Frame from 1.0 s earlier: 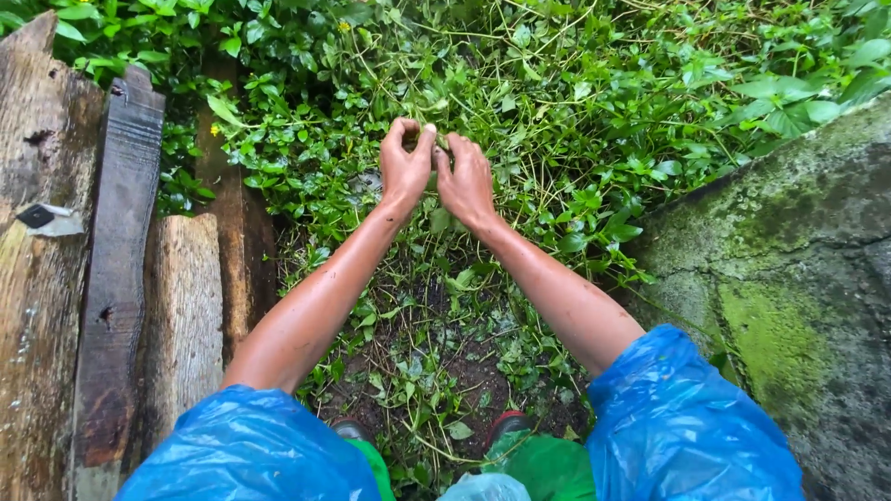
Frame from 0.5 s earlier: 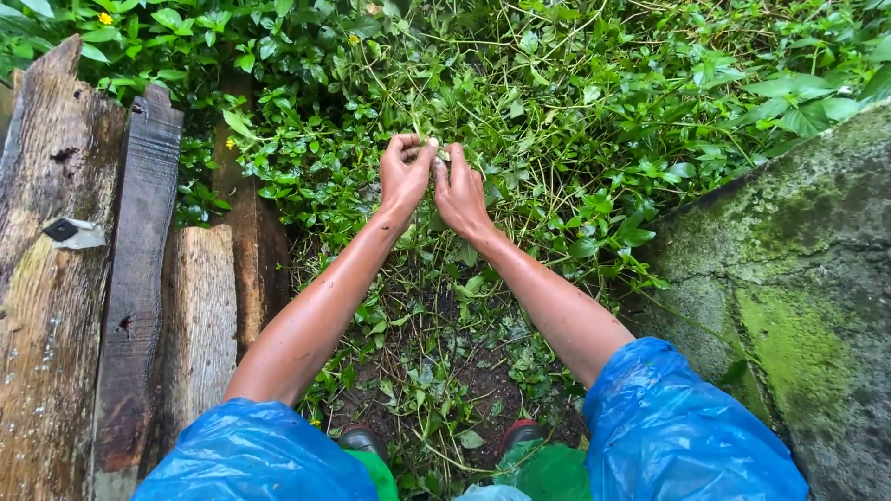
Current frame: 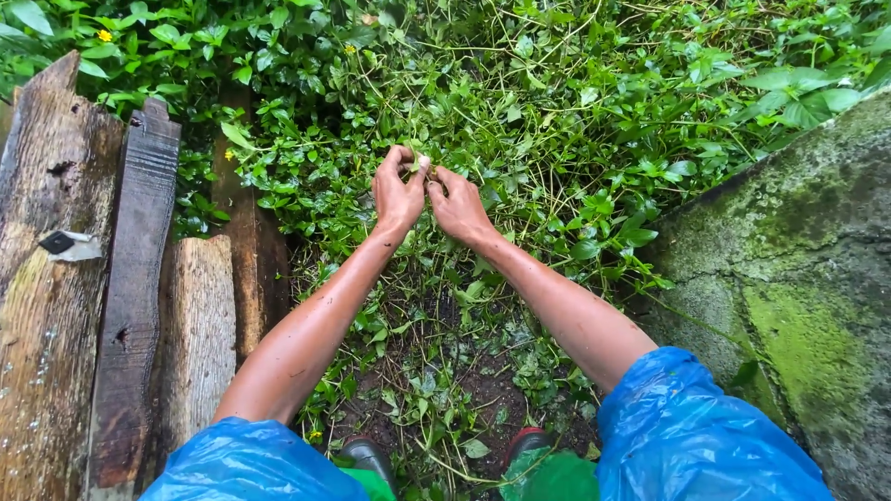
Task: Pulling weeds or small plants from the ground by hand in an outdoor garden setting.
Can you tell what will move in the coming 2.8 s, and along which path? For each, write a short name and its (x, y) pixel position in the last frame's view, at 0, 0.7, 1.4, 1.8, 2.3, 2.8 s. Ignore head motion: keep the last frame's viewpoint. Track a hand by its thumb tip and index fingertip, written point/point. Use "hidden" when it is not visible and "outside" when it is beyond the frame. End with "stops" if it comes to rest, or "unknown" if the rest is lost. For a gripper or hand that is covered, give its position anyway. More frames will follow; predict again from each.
green leafy weed sprig: (425, 170) (442, 173) (446, 181) (446, 182) (452, 170) (458, 171)
left hand: (425, 160)/(421, 162) (437, 188)/(442, 186) (446, 196)/(449, 203) (446, 190)/(447, 195) (459, 177)/(460, 183) (458, 187)/(446, 171)
right hand: (431, 188)/(424, 183) (458, 178)/(456, 157) (446, 177)/(442, 178) (447, 171)/(444, 183) (461, 158)/(458, 170) (479, 166)/(473, 176)

